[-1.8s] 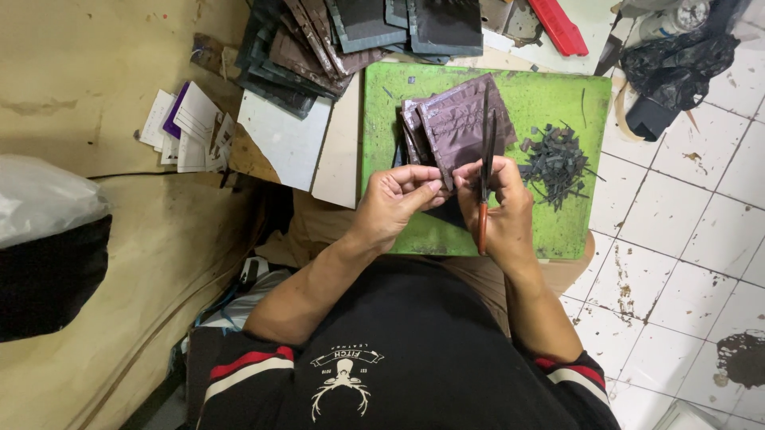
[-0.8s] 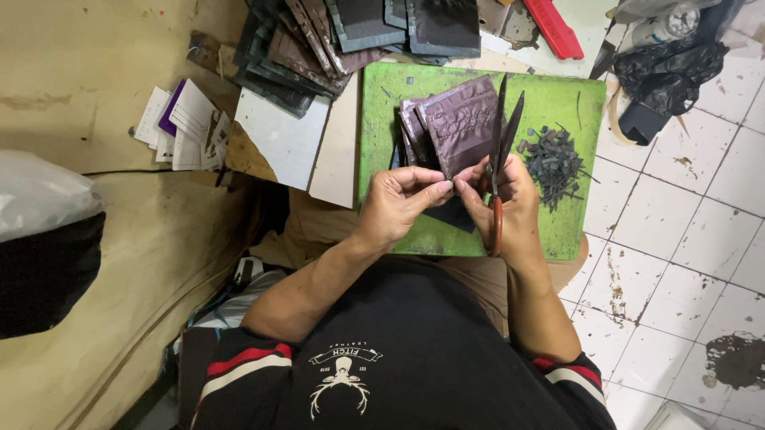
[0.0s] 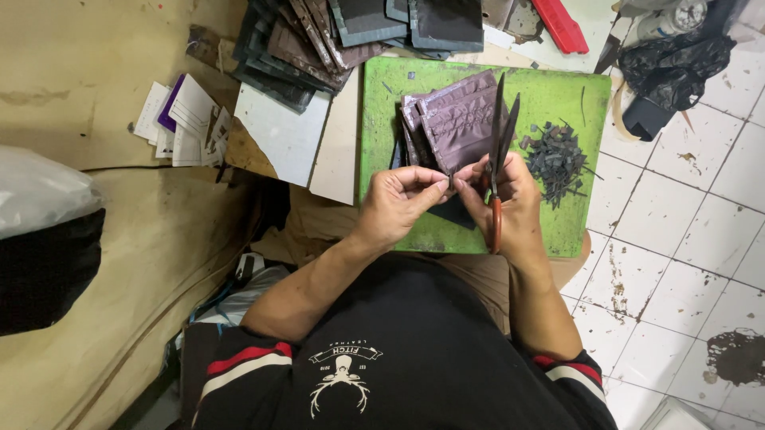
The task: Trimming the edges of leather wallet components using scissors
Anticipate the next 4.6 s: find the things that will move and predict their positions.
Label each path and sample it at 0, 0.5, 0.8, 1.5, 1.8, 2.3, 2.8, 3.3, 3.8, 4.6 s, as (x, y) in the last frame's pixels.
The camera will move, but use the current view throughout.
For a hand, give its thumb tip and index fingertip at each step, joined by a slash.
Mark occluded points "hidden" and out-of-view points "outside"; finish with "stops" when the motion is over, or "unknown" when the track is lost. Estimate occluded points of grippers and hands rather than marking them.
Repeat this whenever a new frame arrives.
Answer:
orange-handled scissors: (495, 182) (493, 181) (495, 179) (476, 183) (488, 178) (480, 182) (467, 185) (480, 179) (481, 176) (473, 176)
right hand: (457, 180)/(477, 168) (456, 176)/(475, 165) (457, 175)/(475, 163) (454, 182)/(467, 172) (459, 175)/(474, 166) (452, 177)/(465, 167) (456, 182)/(461, 174) (454, 175)/(464, 164) stops

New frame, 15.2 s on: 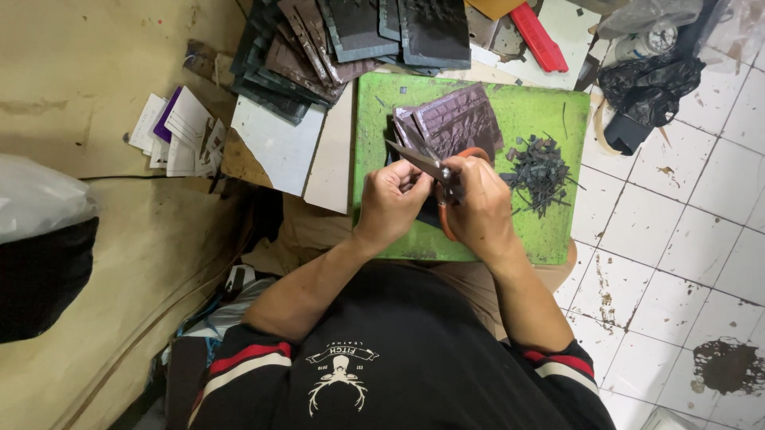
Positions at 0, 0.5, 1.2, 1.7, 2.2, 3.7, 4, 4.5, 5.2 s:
orange-handled scissors: (447, 177) (479, 165) (458, 170) (474, 164) (473, 161) (478, 163) (465, 164) (487, 172) (476, 160)
brown fabric-lined wallet panel: (458, 129) (460, 129) (461, 127) (460, 127) (460, 128) (461, 128) (463, 126) (465, 126) (468, 145)
left hand: (427, 175)/(434, 178) (434, 169)/(437, 166) (437, 168)/(440, 163) (435, 164)/(440, 163) (436, 166)/(440, 164) (439, 165)/(445, 164) (437, 166)/(442, 164) (421, 152)/(427, 151) (429, 163)/(432, 160)
right hand: (439, 178)/(444, 163) (449, 166)/(466, 153) (447, 168)/(460, 158) (450, 163)/(466, 153) (450, 159)/(466, 146) (456, 162)/(470, 150) (451, 162)/(465, 151) (456, 167)/(476, 153) (454, 160)/(463, 149)

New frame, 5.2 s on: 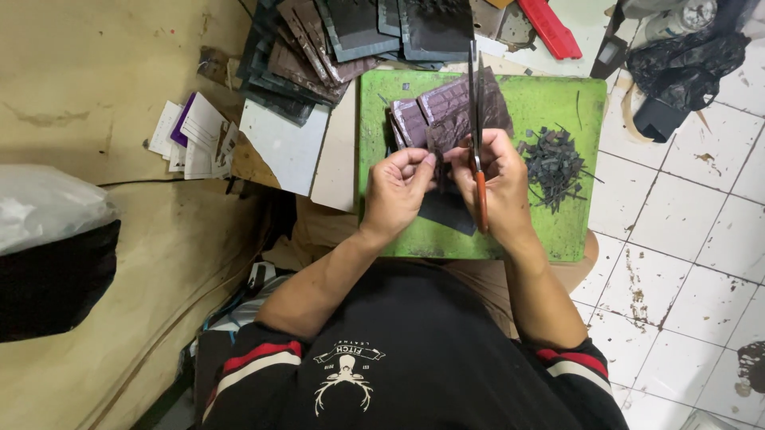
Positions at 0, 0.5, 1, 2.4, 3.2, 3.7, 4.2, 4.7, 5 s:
orange-handled scissors: (477, 155) (472, 232) (450, 254) (443, 241) (449, 236) stops
brown fabric-lined wallet panel: (470, 140) (456, 144) stops
left hand: (431, 160)/(436, 156) (411, 152)/(414, 152) stops
right hand: (454, 156)/(463, 144) (498, 236)/(452, 240) (483, 248)/(433, 268) (468, 237)/(425, 254) (474, 230)/(431, 253) (471, 230)/(433, 256) (473, 231)/(430, 255) (463, 233)/(431, 258) (474, 231)/(432, 256)

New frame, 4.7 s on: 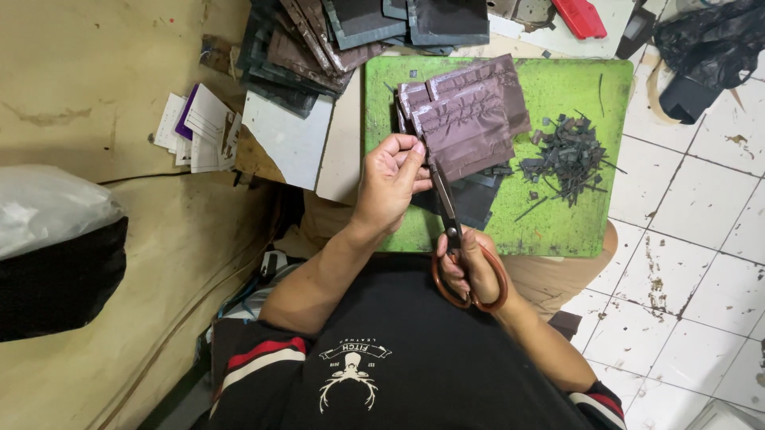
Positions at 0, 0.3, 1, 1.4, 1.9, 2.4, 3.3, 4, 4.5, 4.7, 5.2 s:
brown fabric-lined wallet panel: (463, 133) (462, 132) (463, 131) (465, 132) (463, 134) (464, 138) (468, 145) (468, 152) (469, 154) (467, 156) (465, 166)
left hand: (417, 147)/(421, 146) (417, 145)/(420, 144) (418, 147)/(423, 148) (418, 146)/(423, 148) (421, 149)/(424, 151) (422, 150)/(427, 151) (427, 158)/(433, 161) (427, 158)/(433, 163) (426, 158)/(434, 162) (427, 161)/(434, 166) (431, 167)/(437, 171)
right hand: (470, 227)/(437, 252) (482, 225)/(438, 249) (478, 216)/(434, 240) (471, 217)/(438, 244) (470, 219)/(435, 246) (466, 223)/(433, 248) (464, 220)/(436, 245) (470, 222)/(435, 246) (473, 226)/(437, 248) (483, 223)/(437, 247) (485, 222)/(444, 244)

